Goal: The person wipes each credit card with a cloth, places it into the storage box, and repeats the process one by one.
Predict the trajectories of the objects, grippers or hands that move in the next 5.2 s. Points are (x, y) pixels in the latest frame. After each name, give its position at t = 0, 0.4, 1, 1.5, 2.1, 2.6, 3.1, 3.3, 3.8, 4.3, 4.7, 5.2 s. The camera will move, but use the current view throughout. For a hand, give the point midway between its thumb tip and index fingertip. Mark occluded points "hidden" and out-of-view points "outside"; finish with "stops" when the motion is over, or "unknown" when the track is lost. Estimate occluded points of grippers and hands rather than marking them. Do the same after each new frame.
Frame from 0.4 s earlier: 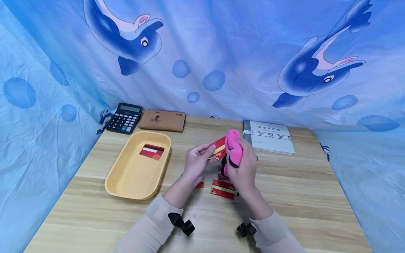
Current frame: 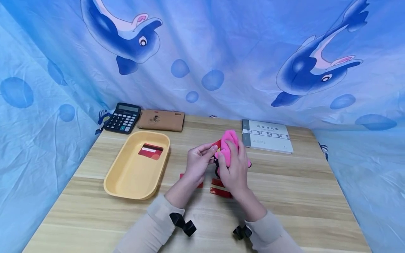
pink cloth with black trim: (228, 146) (228, 150) (223, 154) (227, 152) (234, 158) (247, 160) (246, 161) (243, 161) (236, 163) (230, 160) (217, 158) (217, 157)
red credit card with gold stripe: (218, 148) (217, 148) (215, 145) (216, 150) (218, 153) (211, 151) (201, 148) (199, 149) (211, 148) (216, 153) (227, 147) (228, 145)
left hand: (214, 146) (214, 146) (209, 145) (209, 145) (206, 147) (196, 144) (197, 151) (198, 151) (199, 143) (205, 152) (209, 153) (211, 154)
right hand: (221, 146) (220, 148) (215, 153) (220, 151) (228, 155) (241, 156) (240, 157) (237, 157) (229, 159) (223, 158) (212, 157) (213, 155)

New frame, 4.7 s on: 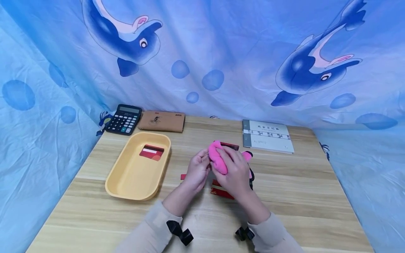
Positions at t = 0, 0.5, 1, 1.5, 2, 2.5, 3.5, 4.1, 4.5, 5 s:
pink cloth with black trim: (218, 157) (217, 157) (235, 151) (242, 152) (245, 154) (249, 155) stops
red credit card with gold stripe: (228, 146) (229, 145) (216, 148) (205, 149) (192, 146) (165, 140) (151, 151) stops
left hand: (210, 153) (212, 153) (203, 152) (190, 151) (174, 146) (148, 141) (136, 150) (138, 148) (138, 149) (149, 141)
right hand: (213, 157) (213, 154) (229, 147) (236, 149) (239, 151) (243, 152) stops

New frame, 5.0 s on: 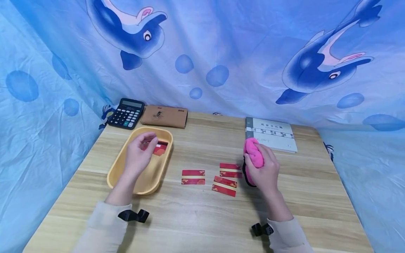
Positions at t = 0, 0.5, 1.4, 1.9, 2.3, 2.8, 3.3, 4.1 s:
pink cloth with black trim: (253, 154) (262, 156) (269, 160) (272, 163) (271, 163) (270, 164) (267, 163) (239, 153)
red credit card with gold stripe: (231, 170) (231, 170) (231, 171) (228, 170) (226, 169) (224, 166) (228, 153) (228, 153)
left hand: (152, 136) (203, 158) (223, 167) (222, 168) (219, 168) (217, 163) (216, 151) (224, 151)
right hand: (248, 149) (258, 150) (264, 155) (267, 157) (266, 158) (265, 159) (263, 157) (234, 149)

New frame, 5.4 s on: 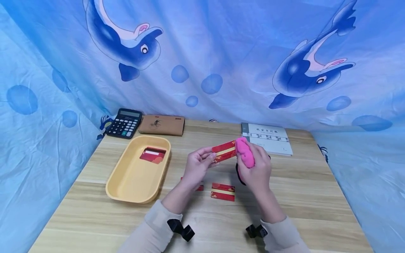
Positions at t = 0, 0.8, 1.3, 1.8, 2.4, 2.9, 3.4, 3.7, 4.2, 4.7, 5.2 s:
pink cloth with black trim: (245, 153) (250, 155) (247, 156) (235, 161) (236, 158) (215, 163) (233, 155) (218, 161) (236, 155) (244, 157) (247, 158)
red credit card with gold stripe: (224, 152) (206, 153) (207, 152) (212, 156) (217, 154) (226, 150) (217, 153) (227, 148) (216, 153) (208, 154) (196, 147)
left hand: (213, 152) (206, 155) (203, 145) (204, 148) (208, 151) (208, 151) (210, 151) (212, 153) (204, 154) (195, 153) (181, 150)
right hand: (239, 148) (245, 150) (242, 151) (228, 157) (230, 155) (211, 161) (227, 152) (213, 159) (231, 152) (240, 154) (243, 155)

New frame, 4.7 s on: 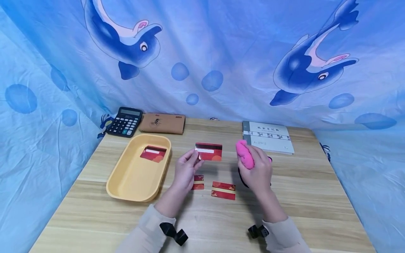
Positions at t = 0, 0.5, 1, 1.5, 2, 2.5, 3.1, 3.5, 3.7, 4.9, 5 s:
pink cloth with black trim: (245, 155) (248, 155) (250, 157) stops
red credit card with gold stripe: (208, 152) (197, 145) (176, 143) (154, 142) (154, 148) (154, 151) stops
left hand: (195, 151) (181, 148) (158, 143) (136, 142) (136, 147) (138, 152) (139, 150) (144, 142) (148, 141) (187, 181) (186, 182)

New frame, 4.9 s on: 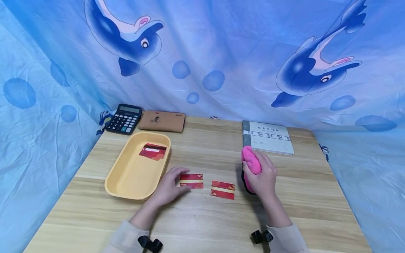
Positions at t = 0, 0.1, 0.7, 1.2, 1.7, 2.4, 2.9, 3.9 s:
pink cloth with black trim: (251, 161) (252, 161) (251, 164) (253, 166) (251, 166) (246, 166) (235, 163) (230, 155)
red credit card with gold stripe: (192, 181) (192, 181) (192, 181) (191, 181) (191, 178) (204, 168) (210, 156) (213, 157)
left hand: (186, 180) (186, 182) (186, 182) (185, 181) (185, 181) (193, 168) (198, 154) (207, 153)
right hand: (246, 156) (246, 157) (245, 161) (246, 163) (244, 162) (239, 163) (228, 161) (224, 152)

